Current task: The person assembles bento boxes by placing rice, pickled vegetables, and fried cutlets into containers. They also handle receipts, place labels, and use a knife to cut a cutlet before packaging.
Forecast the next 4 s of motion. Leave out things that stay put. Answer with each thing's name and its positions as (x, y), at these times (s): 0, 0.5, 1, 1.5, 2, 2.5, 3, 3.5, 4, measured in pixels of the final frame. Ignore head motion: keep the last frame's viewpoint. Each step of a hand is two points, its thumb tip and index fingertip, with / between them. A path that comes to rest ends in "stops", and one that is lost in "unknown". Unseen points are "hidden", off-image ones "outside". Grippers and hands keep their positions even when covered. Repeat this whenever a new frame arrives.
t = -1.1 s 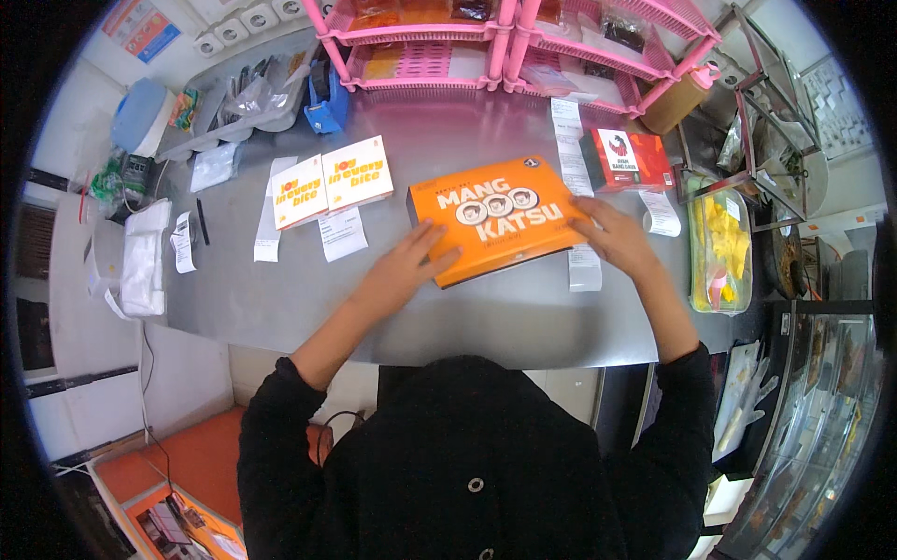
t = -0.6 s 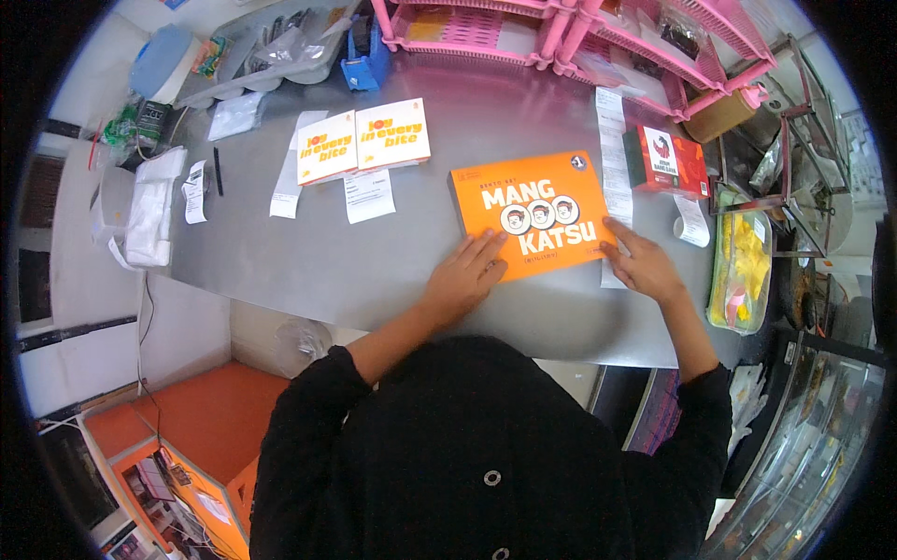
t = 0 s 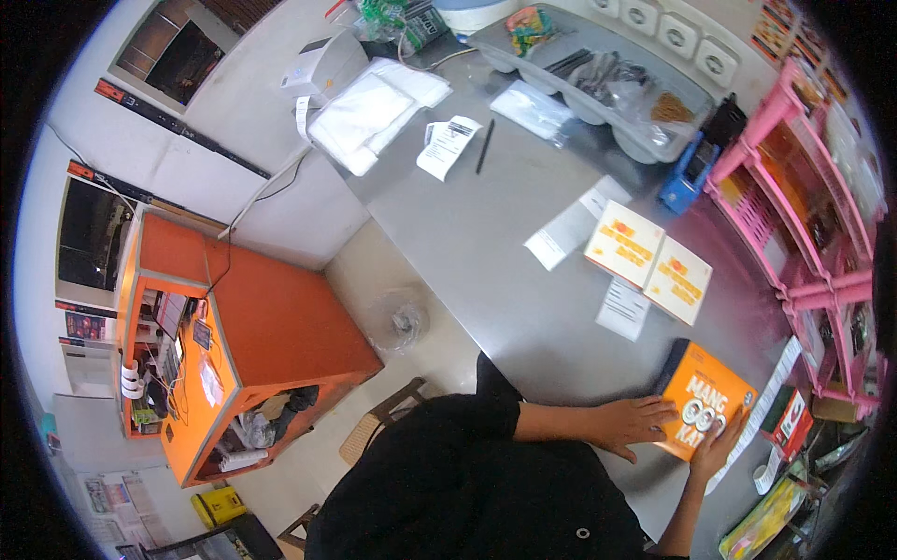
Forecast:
orange Mang Katsu box: (701, 402) (709, 425) (700, 404) (711, 408) (717, 387) stops
long white paper receipt: (761, 410) (761, 410) (761, 410) (758, 420) (751, 417) (738, 439) (738, 439) (738, 439) hidden
left hand: (631, 460)/(660, 434) (500, 315)/(501, 264) (549, 350)/(572, 322) (639, 450)/(674, 428) (672, 443)/(706, 428) (651, 491)/(682, 475) (626, 421)/(643, 406) (563, 283)/(571, 248) (569, 278)/(573, 242)
right hand: (721, 422)/(743, 408) (721, 434)/(744, 431) (631, 397)/(643, 386) (705, 473)/(722, 473) (686, 475)/(712, 476) (695, 486)/(713, 480) (753, 422)/(760, 406) (552, 350)/(559, 342) (553, 350)/(558, 346)

